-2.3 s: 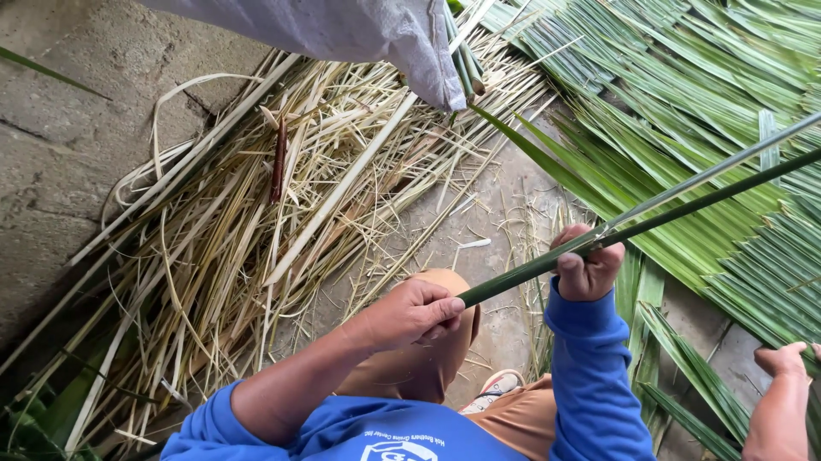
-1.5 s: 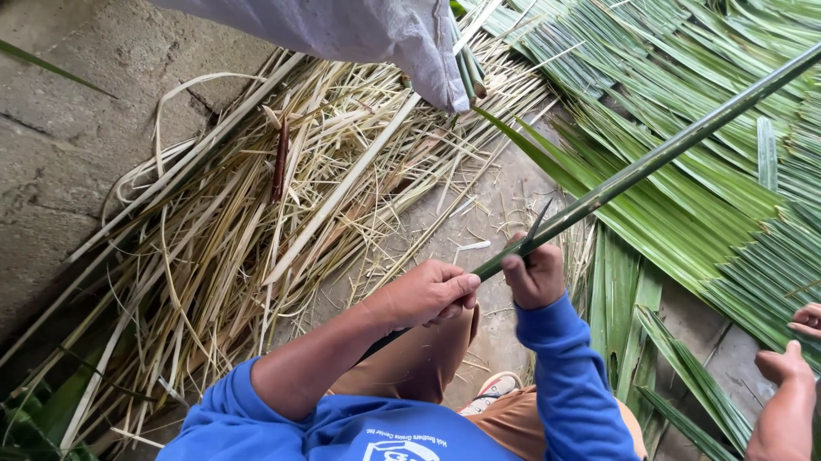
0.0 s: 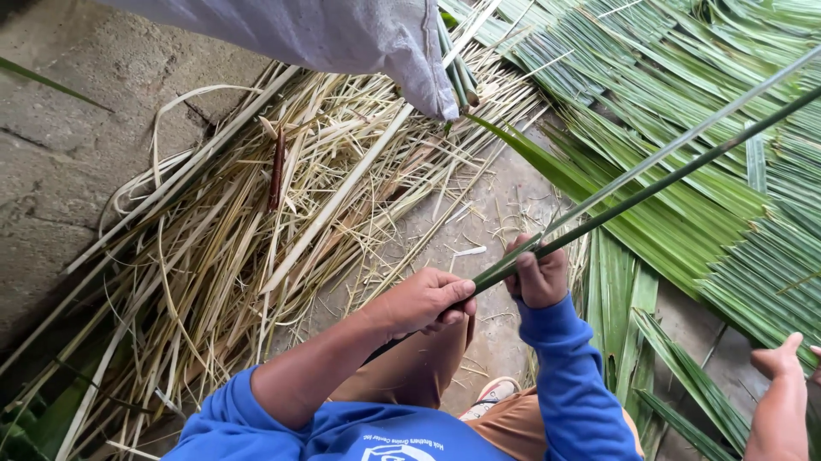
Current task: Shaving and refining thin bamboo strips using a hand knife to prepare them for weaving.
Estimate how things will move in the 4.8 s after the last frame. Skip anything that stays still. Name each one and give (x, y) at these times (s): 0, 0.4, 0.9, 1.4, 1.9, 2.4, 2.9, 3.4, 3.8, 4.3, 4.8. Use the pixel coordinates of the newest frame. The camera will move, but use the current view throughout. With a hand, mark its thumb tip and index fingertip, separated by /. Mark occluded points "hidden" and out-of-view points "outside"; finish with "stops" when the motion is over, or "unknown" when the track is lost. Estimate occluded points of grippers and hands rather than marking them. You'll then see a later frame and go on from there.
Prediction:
small hand knife: (531, 246) (561, 233) (598, 217) (567, 225) (534, 234) (582, 222) (633, 211) (586, 225) (553, 235) (587, 215) (622, 195)
long green bamboo strip: (590, 225) (582, 217) (593, 224) (579, 226) (578, 225) (588, 216) (608, 230) (609, 223) (593, 219) (586, 222) (566, 232)
left hand: (470, 281)/(468, 309) (467, 292)/(468, 309) (428, 311)/(426, 335) (442, 305)/(436, 332) (455, 287)/(452, 314) (475, 292)/(477, 296) (419, 329)/(411, 356) (443, 320)/(436, 345) (458, 296)/(447, 328) (458, 302)/(453, 311) (370, 347)/(363, 370)
right hand: (520, 254)/(509, 276) (553, 225)/(526, 257) (585, 225)/(553, 241) (517, 246)/(516, 258) (496, 258)/(497, 264) (543, 226)/(535, 245) (592, 227)/(586, 229) (573, 233)/(569, 236) (512, 252)/(520, 256) (557, 214)/(549, 239) (609, 198)/(588, 218)

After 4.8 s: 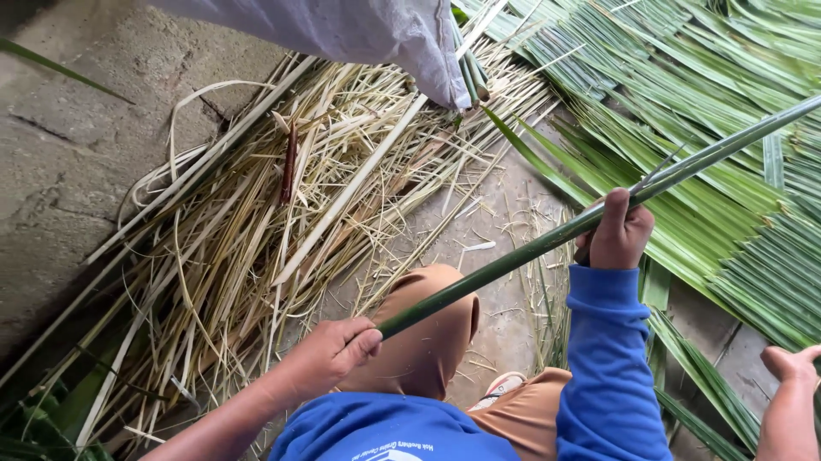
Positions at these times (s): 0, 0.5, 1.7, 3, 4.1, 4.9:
small hand knife: (636, 190) hidden (594, 186) (526, 196) (471, 229) (456, 246)
long green bamboo strip: (577, 227) (617, 220) (599, 193) (543, 196) (530, 180) (509, 203)
thin curved pale bamboo strip: hidden hidden hidden (583, 140) (588, 151) (571, 159)
left hand: (379, 339)/(371, 360) (424, 339)/(421, 361) (457, 304)/(452, 327) (470, 314)/(459, 308) (439, 266)/(431, 240) (424, 258)/(412, 261)
right hand: (623, 192)/(600, 213) (616, 214)/(595, 219) (557, 208)/(554, 230) (520, 197)/(521, 252) (472, 246)/(470, 237) (455, 263)/(459, 266)

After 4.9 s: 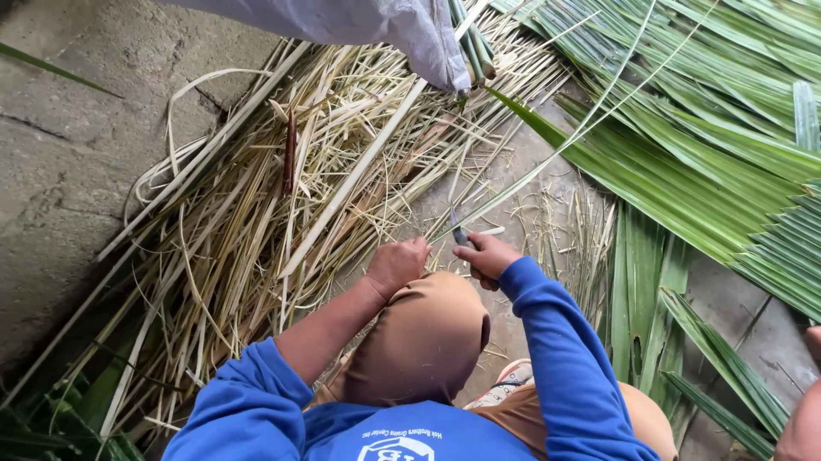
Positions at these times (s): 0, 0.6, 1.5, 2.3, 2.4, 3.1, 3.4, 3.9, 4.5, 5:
small hand knife: (459, 234) (445, 262) (520, 233) (463, 234) (464, 231) (474, 222) (482, 223) (531, 194) (537, 175) (470, 222)
long green bamboo strip: (513, 188) (513, 180) (500, 173) (497, 184) (498, 185) (497, 184) (490, 169) (499, 183) (477, 187) (483, 202)
thin curved pale bamboo strip: (571, 138) (557, 131) (518, 162) (494, 129) stops
curly pale bamboo shaving: hidden hidden hidden hidden hidden hidden hidden (469, 207) (440, 220) hidden
left hand: (428, 248)/(416, 251) (418, 253)/(411, 261) (427, 223)/(437, 239) (444, 224)/(450, 235) (443, 227)/(450, 241) (435, 229)/(446, 243) (418, 234)/(428, 250) (377, 282)/(383, 299) (288, 355)/(288, 381) (394, 255)/(398, 257)
right hand: (459, 251)/(463, 254) (448, 277)/(451, 267) (504, 237)/(513, 244) (466, 233)/(458, 223) (473, 227)/(465, 223) (475, 215)/(474, 215) (478, 200)/(480, 200) (527, 175)/(530, 177) (530, 155)/(516, 151) (472, 214)/(472, 213)

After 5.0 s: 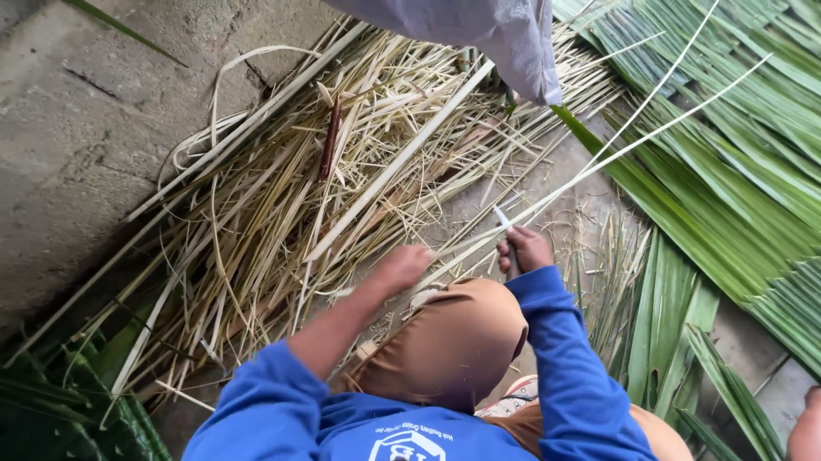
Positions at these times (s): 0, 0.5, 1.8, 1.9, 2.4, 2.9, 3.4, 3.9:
small hand knife: (508, 233) (487, 244) (603, 221) (595, 211) (525, 224) (483, 246) (493, 244) (552, 226)
long green bamboo strip: (526, 215) (525, 212) (531, 229) (533, 222) (502, 231) (488, 254) (495, 238) (488, 255)
left hand: (428, 256)/(430, 258) (463, 253)/(463, 267) (340, 326)/(339, 343) (332, 332)/(329, 349) (263, 405)/(263, 419) (423, 262)/(427, 265) (452, 266)/(454, 279) (435, 296)/(435, 304)
right hand: (512, 226)/(510, 224) (493, 239)/(492, 238) (606, 203)/(607, 199) (597, 201)/(593, 192) (529, 222)/(523, 212) (482, 248)/(485, 240) (494, 248)/(493, 242) (555, 221)/(556, 215)

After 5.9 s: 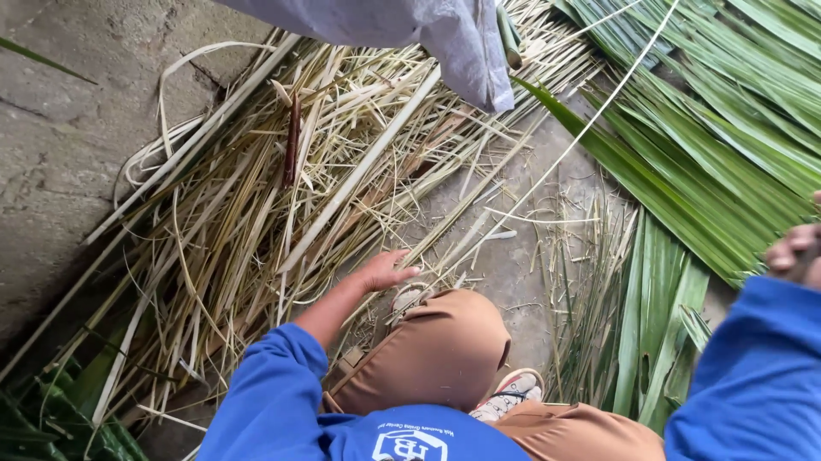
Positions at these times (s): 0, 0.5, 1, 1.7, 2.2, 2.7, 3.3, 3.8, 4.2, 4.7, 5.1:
small hand knife: hidden (743, 224) (687, 225) (660, 232) (635, 229) (641, 242) (603, 255) (576, 242) (516, 219) (508, 213) (466, 252)
long green bamboo strip: (449, 224) (449, 226) (419, 257) stops
thin curved pale bamboo strip: (552, 169) (552, 169) (552, 169) (552, 169) (552, 169) (552, 169) (563, 150) (547, 169) (544, 174) (522, 168) (511, 173)
curly pale bamboo shaving: hidden (486, 198) (432, 188) (186, 47) (174, 46) (218, 107) hidden hidden hidden hidden hidden
left hand: (417, 272)/(409, 252) (407, 274)/(414, 252) (369, 248)/(362, 255) (292, 209)/(277, 208) (353, 263)/(349, 268) (253, 189)/(217, 154) (435, 285)/(434, 276) (467, 242)/(475, 242) (480, 233)/(493, 236) (444, 281)/(449, 276) (453, 256)/(451, 266)
right hand: outside/(806, 209) (749, 220)/(736, 202) (689, 230)/(680, 217) (659, 235)/(651, 225) (634, 234)/(629, 225) (638, 244)/(634, 238) (606, 255)/(601, 258) (575, 243)/(571, 242) (516, 212)/(518, 207) (506, 205)/(506, 198) (466, 253)/(459, 245)

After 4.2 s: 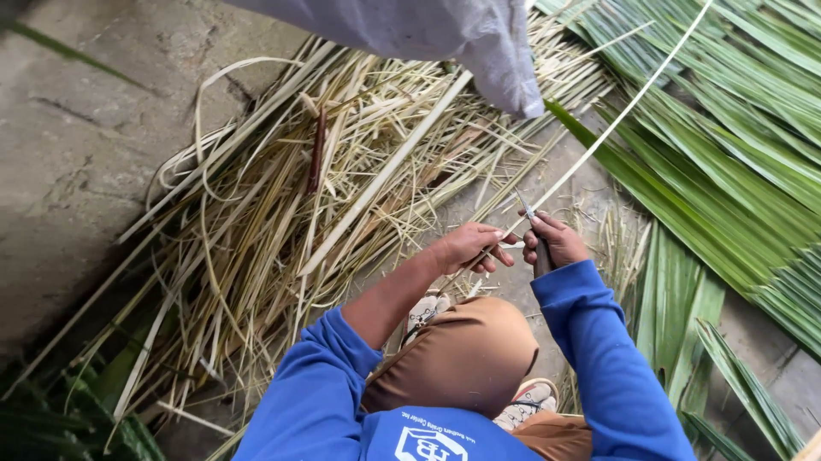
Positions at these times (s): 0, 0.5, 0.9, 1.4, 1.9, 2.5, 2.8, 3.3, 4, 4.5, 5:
small hand knife: (534, 223) (526, 217) (485, 253) (504, 236) (560, 219) (552, 213) (570, 207) (513, 242) (532, 252) (557, 236) (600, 236)
thin curved pale bamboo strip: (564, 178) (544, 169) (534, 173) (525, 181) (541, 200) (526, 207) (528, 217) (519, 226) (527, 236) (524, 235) (537, 251)
left hand: (499, 235)/(511, 238) (464, 279)/(468, 275) (472, 256)/(469, 266) (452, 271)/(452, 272) (390, 336)/(391, 341) (320, 390)/(320, 395) (260, 429)/(267, 425) (449, 254)/(448, 260) (459, 285)/(464, 285) (394, 329)/(404, 334) (287, 388)/(296, 393)
right hand: (535, 216)/(536, 212) (524, 209)/(524, 203) (486, 253)/(478, 246) (501, 226)/(497, 224) (551, 202)/(553, 202) (550, 197)/(549, 196) (571, 200)/(569, 197) (513, 239)/(516, 236) (530, 241)/(530, 236) (555, 222)/(557, 216) (602, 220)/(597, 211)

